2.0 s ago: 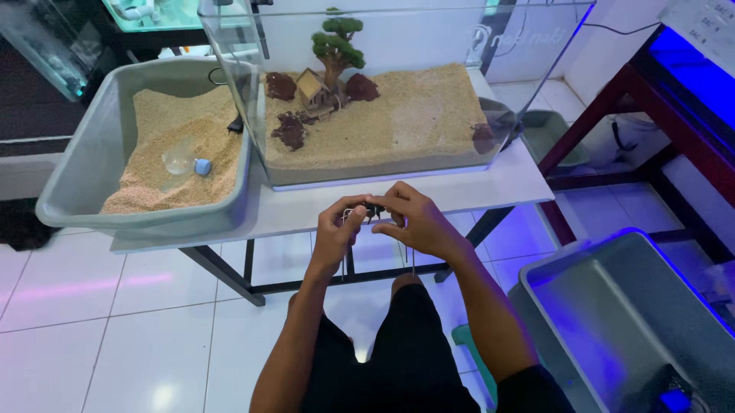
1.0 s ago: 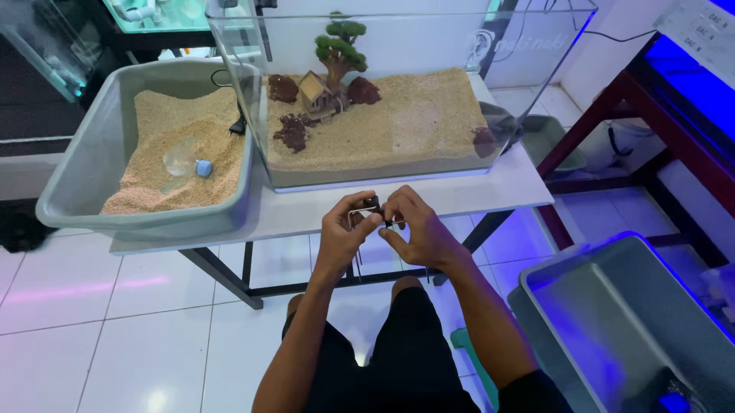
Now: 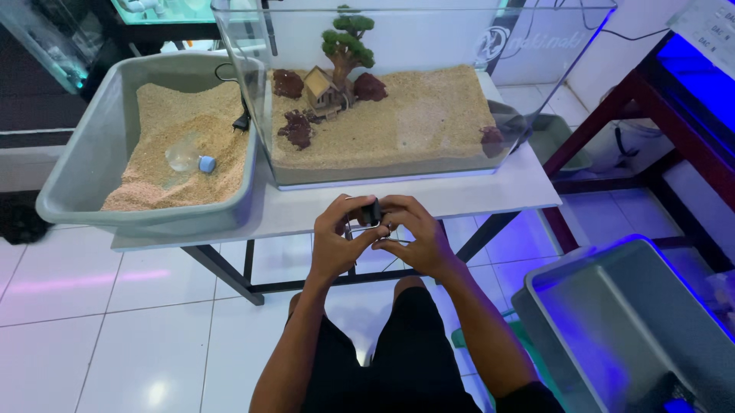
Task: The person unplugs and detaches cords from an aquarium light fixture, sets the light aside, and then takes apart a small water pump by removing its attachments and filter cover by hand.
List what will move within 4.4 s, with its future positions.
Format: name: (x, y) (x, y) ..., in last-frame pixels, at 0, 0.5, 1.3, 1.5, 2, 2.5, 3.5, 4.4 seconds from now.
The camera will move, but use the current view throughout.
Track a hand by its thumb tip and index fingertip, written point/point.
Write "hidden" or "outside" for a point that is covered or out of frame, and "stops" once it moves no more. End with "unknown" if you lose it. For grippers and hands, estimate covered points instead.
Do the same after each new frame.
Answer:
black light mounting brackets with metal wire legs: (373, 218) (372, 215) (380, 220) (386, 220) (386, 220) (390, 216) (383, 221) (392, 214)
left hand: (387, 229)/(372, 197) (385, 225)/(369, 191) (383, 229)/(368, 204) (394, 237)/(379, 210) (383, 230)/(376, 208) (381, 223)/(386, 215) (376, 217)/(375, 208) (403, 229)/(372, 218)
right hand: (371, 244)/(378, 225) (374, 245)/(380, 201) (394, 232)/(384, 202) (393, 223)/(379, 200) (404, 220)/(387, 198) (401, 218)/(382, 192) (387, 225)/(376, 201) (416, 219)/(398, 193)

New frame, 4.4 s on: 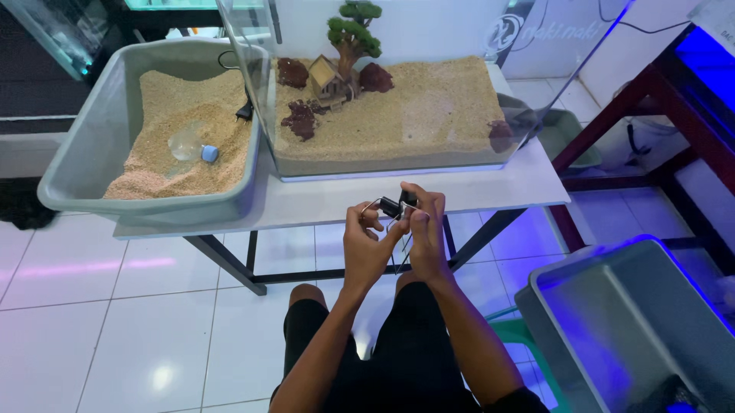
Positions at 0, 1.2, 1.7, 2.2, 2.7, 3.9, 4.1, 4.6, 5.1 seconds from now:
black light mounting brackets with metal wire legs: (397, 206) (386, 212) (398, 214) (399, 222) (404, 219) (385, 212) (386, 213) (398, 214) (400, 200)
left hand: (408, 222)/(376, 210) (386, 221)/(380, 191) (401, 213)/(392, 194) (397, 228)/(391, 212) (398, 229)/(392, 193) (387, 219)/(382, 194) (383, 220)/(380, 191) (382, 218)/(381, 199) (391, 221)/(387, 209)
right hand: (421, 212)/(404, 186) (390, 228)/(379, 195) (405, 233)/(395, 195) (415, 240)/(396, 203) (413, 234)/(403, 194) (394, 229)/(394, 200) (401, 226)/(400, 197) (401, 232)/(390, 219) (417, 220)/(403, 223)

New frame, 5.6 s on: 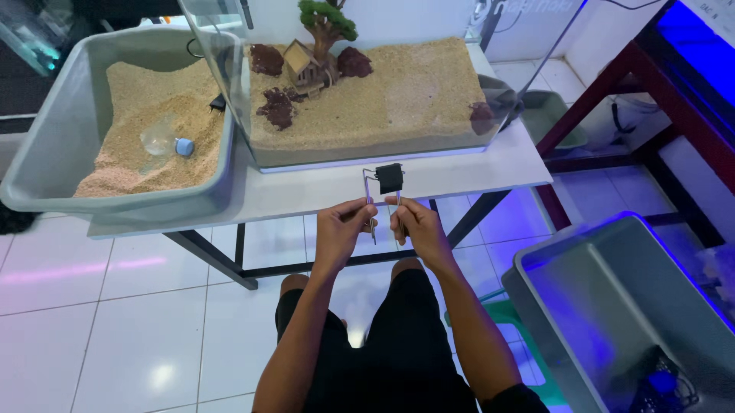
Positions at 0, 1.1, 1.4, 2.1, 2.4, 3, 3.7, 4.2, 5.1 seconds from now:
black light mounting brackets with metal wire legs: (388, 181) (605, 267) (656, 323) (623, 350) (608, 352) (618, 357) (614, 356) stops
left hand: (378, 206)/(373, 198) (590, 277)/(590, 264) (635, 331)/(636, 320) (598, 342)/(603, 341) (591, 351)/(595, 343) (606, 344)/(607, 343) (678, 307)/(690, 300) (565, 235)/(573, 217) (339, 220)/(342, 188)
right hand: (400, 206)/(386, 199) (601, 300)/(601, 293) (648, 357)/(668, 352) (612, 368)/(611, 377) (579, 358)/(585, 365) (605, 352)/(609, 350) (699, 346)/(713, 317) (579, 273)/(589, 225) (358, 240)/(353, 183)

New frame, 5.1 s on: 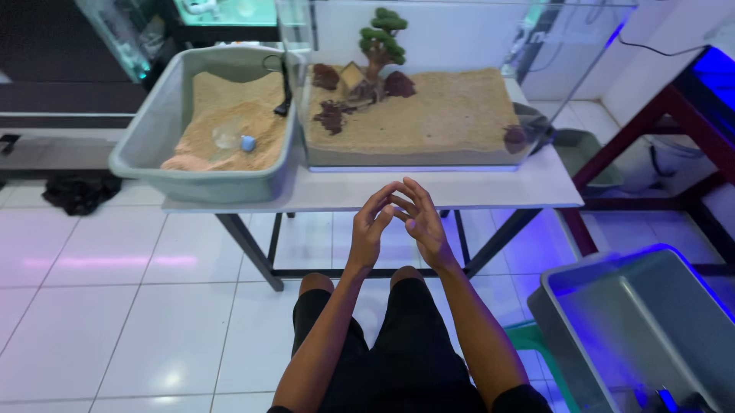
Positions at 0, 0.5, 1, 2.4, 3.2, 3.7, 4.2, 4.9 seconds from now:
left hand: (394, 203)/(396, 180) (365, 205)/(363, 198) (380, 199)/(382, 196) outside outside outside outside outside
right hand: (409, 222)/(405, 178) (375, 216)/(369, 202) (384, 208)/(379, 203) outside outside outside outside outside

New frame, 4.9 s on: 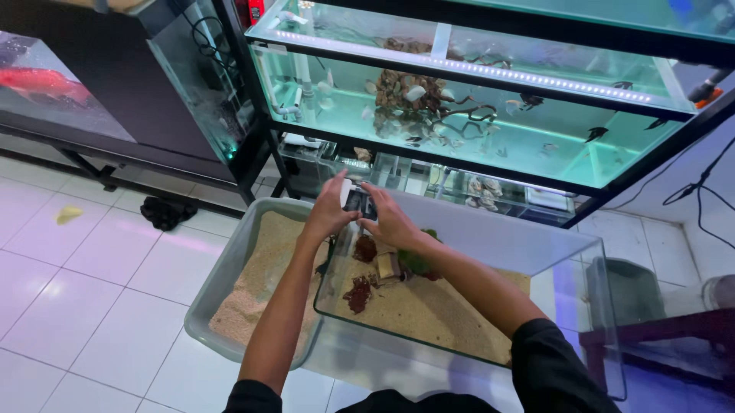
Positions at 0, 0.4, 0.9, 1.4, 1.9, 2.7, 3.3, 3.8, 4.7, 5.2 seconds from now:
white-topped aquarium filter pump with tube and cord: (354, 197) (352, 196) (345, 191) (336, 184) (328, 206) (376, 324) (420, 381) (409, 405) (396, 407) (392, 391)
left hand: (362, 218)/(347, 170) (360, 216)/(344, 173) (354, 212)/(332, 167) (347, 210)/(318, 157) (314, 261)/(301, 196) (346, 410)/(353, 314) outside/(405, 366) outside/(399, 398) outside/(390, 405) outside/(388, 398)
right hand: (359, 223)/(360, 183) (358, 217)/(357, 181) (354, 211)/(350, 174) (339, 210)/(350, 162) (326, 237)/(350, 183) (365, 379)/(407, 325) outside/(448, 387) outside/(433, 410) outside/(426, 402) outside/(423, 392)

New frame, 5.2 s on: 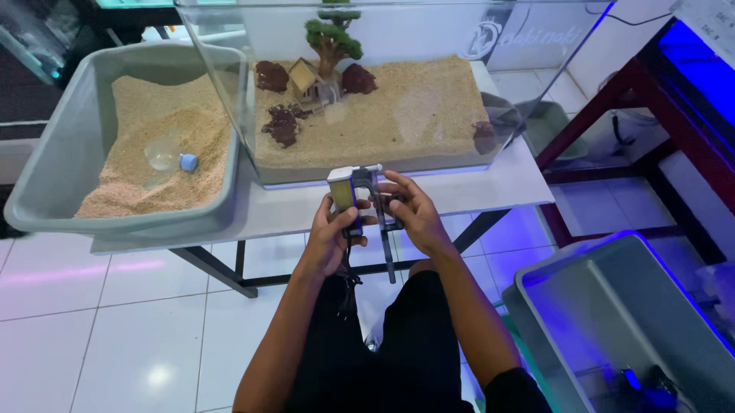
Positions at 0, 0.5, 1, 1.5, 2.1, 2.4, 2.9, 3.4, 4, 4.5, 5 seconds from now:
left hand: (355, 210)/(351, 195) (364, 207)/(354, 183) (364, 211)/(353, 185) (369, 222)/(333, 176) (347, 197)/(329, 187) (348, 195)/(346, 185) (340, 202)/(324, 181) (349, 190)/(340, 179) (353, 186)/(343, 177) (343, 185)/(337, 175) (351, 179)/(343, 168)
right hand: (392, 203)/(390, 171) (399, 206)/(402, 173) (395, 208)/(399, 177) (395, 207)/(388, 200) (378, 212)/(372, 209) (375, 211)/(372, 209) (383, 209)/(379, 205) (382, 208)/(381, 208) (381, 206)/(385, 219) (385, 206)/(383, 214) (391, 205)/(384, 212)

